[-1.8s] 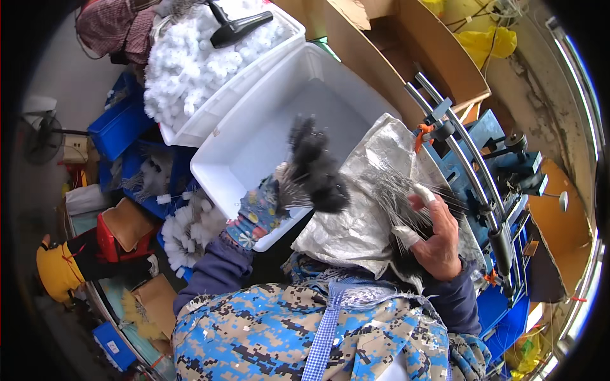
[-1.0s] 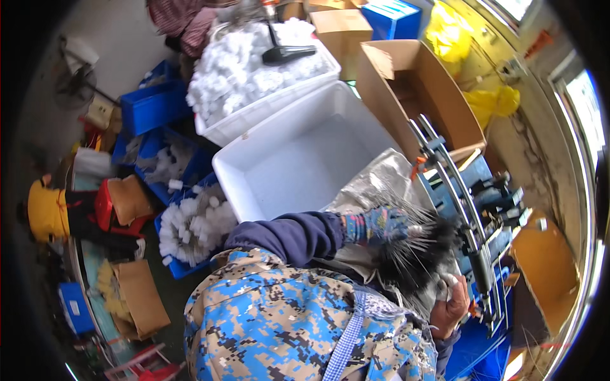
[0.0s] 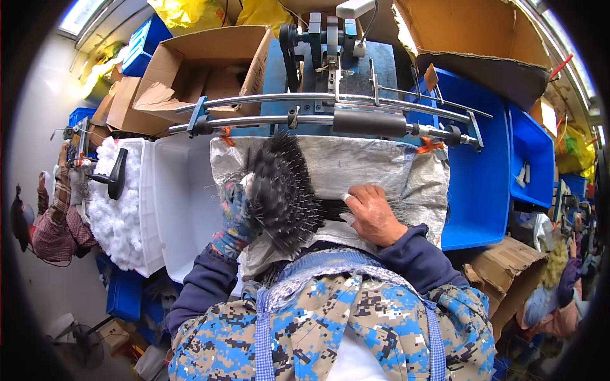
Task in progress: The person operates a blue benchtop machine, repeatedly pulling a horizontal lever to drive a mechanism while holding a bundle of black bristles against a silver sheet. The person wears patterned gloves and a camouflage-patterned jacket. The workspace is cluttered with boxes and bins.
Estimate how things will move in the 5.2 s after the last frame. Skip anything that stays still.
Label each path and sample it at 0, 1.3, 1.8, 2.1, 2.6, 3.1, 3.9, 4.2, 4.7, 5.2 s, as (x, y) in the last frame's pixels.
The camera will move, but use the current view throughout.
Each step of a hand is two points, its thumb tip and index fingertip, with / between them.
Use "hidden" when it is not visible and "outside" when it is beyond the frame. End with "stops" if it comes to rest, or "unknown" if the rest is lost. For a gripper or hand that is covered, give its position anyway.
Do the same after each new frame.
sliding machine carriage with dark grip: (370, 122) (370, 122) (370, 122) (370, 122) (370, 122) (370, 122) (370, 122) (370, 122) (376, 130) (339, 130)
thin wire brush with black tip: hidden hidden (371, 218) (394, 166) (404, 76) (409, 71) (409, 73) (407, 71) (396, 68) (378, 66)
thin wire brush with black tip: hidden hidden hidden hidden hidden hidden (261, 191) (275, 189) (280, 184) (287, 185)
left hand: (261, 208)/(255, 181) (268, 208)/(263, 183) (268, 219)/(271, 205) (276, 215)/(288, 199) (272, 239)/(281, 220) (263, 212)/(269, 200) (215, 163)/(193, 124) (237, 158)/(209, 116) (240, 158)/(209, 114) (252, 158)/(225, 116)
right hand: (354, 219)/(347, 199) (423, 216)/(427, 207) (380, 210)/(375, 205) (391, 174)/(378, 176) (373, 75)/(370, 72) (366, 71)/(367, 70) (368, 72)/(365, 67) (362, 69)/(357, 65) (368, 95)/(384, 69) (340, 93)/(356, 69)

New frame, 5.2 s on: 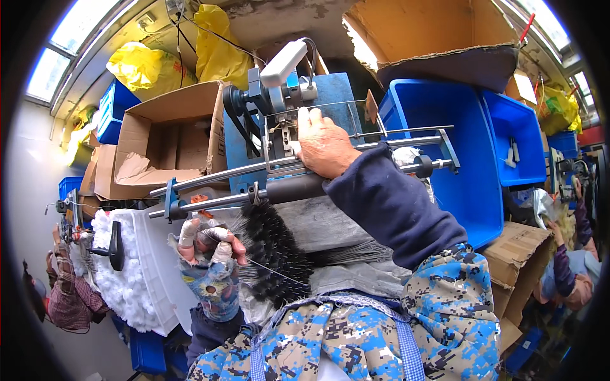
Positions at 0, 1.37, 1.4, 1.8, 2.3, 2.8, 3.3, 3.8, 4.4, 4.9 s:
sliding machine carriage with dark grip: (301, 188) (338, 182) (338, 182) (338, 182) (339, 182) (313, 187) (341, 182) stops
thin wire brush with black tip: (257, 265) (372, 107) (372, 108) (370, 107) (362, 100) (344, 103) hidden hidden hidden hidden
thin wire brush with black tip: hidden hidden hidden hidden hidden hidden hidden (233, 239) (374, 106) (373, 110)
left hand: (221, 247)/(186, 216) (248, 243)/(249, 224) (248, 243)/(249, 223) (246, 246)/(247, 228) (241, 255)/(241, 236) (231, 253)/(226, 244) (227, 253)/(222, 240) (231, 249)/(232, 238) (254, 244)/(255, 235) (246, 254)/(247, 244)
right hand: (296, 146)/(307, 115) (321, 117)/(320, 113) (321, 117)/(320, 113) (319, 116)/(318, 113) (325, 123)/(329, 104) (301, 144)/(316, 109) (342, 123)/(348, 104) (354, 220)/(340, 202) (324, 116)/(320, 111) (324, 117)/(321, 113)

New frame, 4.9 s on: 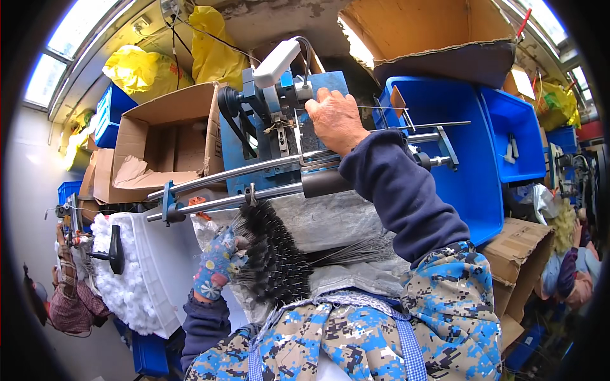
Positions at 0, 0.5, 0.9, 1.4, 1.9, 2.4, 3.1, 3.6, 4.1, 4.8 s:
sliding machine carriage with dark grip: (336, 183) (336, 183) (338, 182) (290, 191) (339, 182) (337, 182) (337, 182) (337, 182) (339, 184) (288, 191)
thin wire brush with black tip: (368, 108) (365, 97) (350, 100) (329, 103) hidden hidden hidden hidden hidden hidden
thin wire brush with black tip: hidden hidden (258, 240) (269, 237) (271, 230) (294, 221) (366, 101) (367, 102) (361, 98) (326, 103)
left hand: (243, 253)/(244, 243) (242, 254)/(245, 242) (243, 252)/(243, 243) (249, 257)/(249, 253) (257, 242)/(256, 233) (273, 242)/(272, 229) (247, 247)/(246, 234) (259, 253)/(263, 240) (257, 253)/(254, 236) (254, 250)/(257, 239)
right hand: (319, 115)/(316, 111) (316, 111)/(311, 108) (331, 135)/(339, 108) (286, 149)/(298, 112) (350, 108)/(349, 94) (302, 230)/(288, 211) (313, 115)/(312, 110) (314, 115)/(313, 113) (321, 118)/(326, 99) (283, 148)/(295, 115)

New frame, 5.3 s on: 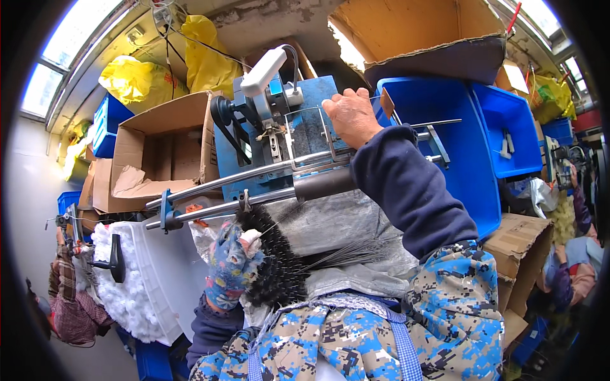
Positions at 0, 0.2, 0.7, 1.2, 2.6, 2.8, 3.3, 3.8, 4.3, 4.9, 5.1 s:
sliding machine carriage with dark grip: (331, 185) (326, 186) (326, 186) (326, 186) (326, 186) (326, 185) (280, 197) (328, 185) stops
thin wire brush with black tip: (268, 230) (220, 225) (328, 121) (354, 106) (351, 100) (333, 104) (312, 108) hidden hidden hidden hidden
thin wire brush with black tip: hidden hidden hidden hidden hidden hidden hidden hidden (262, 230) (357, 107) (355, 107)
left hand: (249, 247)/(251, 235) (224, 248)/(223, 240) (244, 262)/(242, 248) (242, 254)/(243, 242) (257, 253)/(257, 246) (247, 258)/(244, 246) (249, 253)/(248, 245) (245, 246)/(246, 236) (260, 242)/(264, 233) (237, 248)/(234, 239) (239, 252)/(236, 244)
right hand: (337, 115)/(332, 109) (361, 165)/(352, 159) (322, 136)/(311, 122) (305, 120)/(303, 116) (300, 119)/(301, 111) (313, 138)/(320, 110) (274, 154)/(285, 119) (334, 113)/(333, 102) (281, 233)/(270, 221) (307, 118)/(306, 114) (305, 122)/(305, 116)

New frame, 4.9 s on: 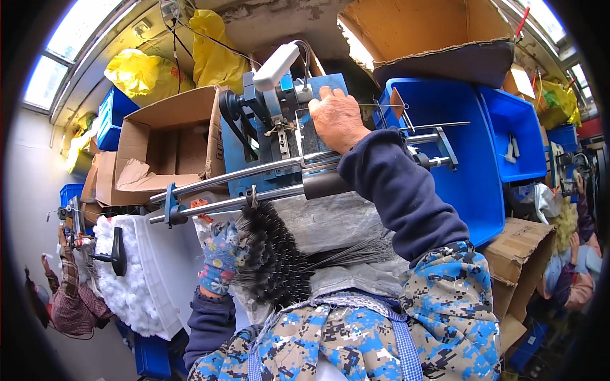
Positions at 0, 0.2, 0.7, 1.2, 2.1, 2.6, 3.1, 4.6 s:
thin wire brush with black tip: (370, 106) (368, 106) (363, 100) (345, 103) hidden hidden hidden hidden
thin wire brush with black tip: hidden hidden hidden hidden hidden (262, 232) (331, 117) (357, 101)
left hand: (243, 243)/(240, 234) (245, 247)/(242, 239) (242, 252)/(240, 241) (242, 250)/(242, 243) (259, 238)/(257, 232) (266, 250)/(263, 240) (249, 241)/(247, 234) (249, 241)/(249, 234)
right hand: (319, 115)/(319, 111) (317, 119)/(317, 113) (313, 114)/(310, 112) (320, 143)/(329, 113) (351, 109)/(348, 105) (278, 232)/(265, 231) (328, 123)/(323, 111) (320, 122)/(323, 104)

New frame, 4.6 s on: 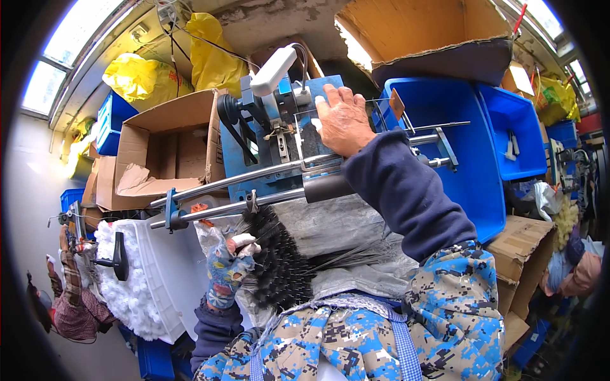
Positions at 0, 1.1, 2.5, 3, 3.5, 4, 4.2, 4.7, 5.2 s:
sliding machine carriage with dark grip: (338, 186) (339, 185) (335, 188) (335, 188) (336, 187) (310, 190) (284, 196) (341, 184) (343, 183)
thin wire brush with black tip: hidden hidden (364, 107) (361, 104) (356, 102) (333, 106) (321, 108) hidden hidden
right hand: (319, 124)/(321, 106) (349, 117)/(348, 100) (315, 119)/(312, 115) (312, 118)/(307, 117) (319, 122)/(321, 106) (299, 147)/(309, 113) (279, 156)/(289, 120) (349, 110)/(349, 97) (389, 199)/(384, 199)

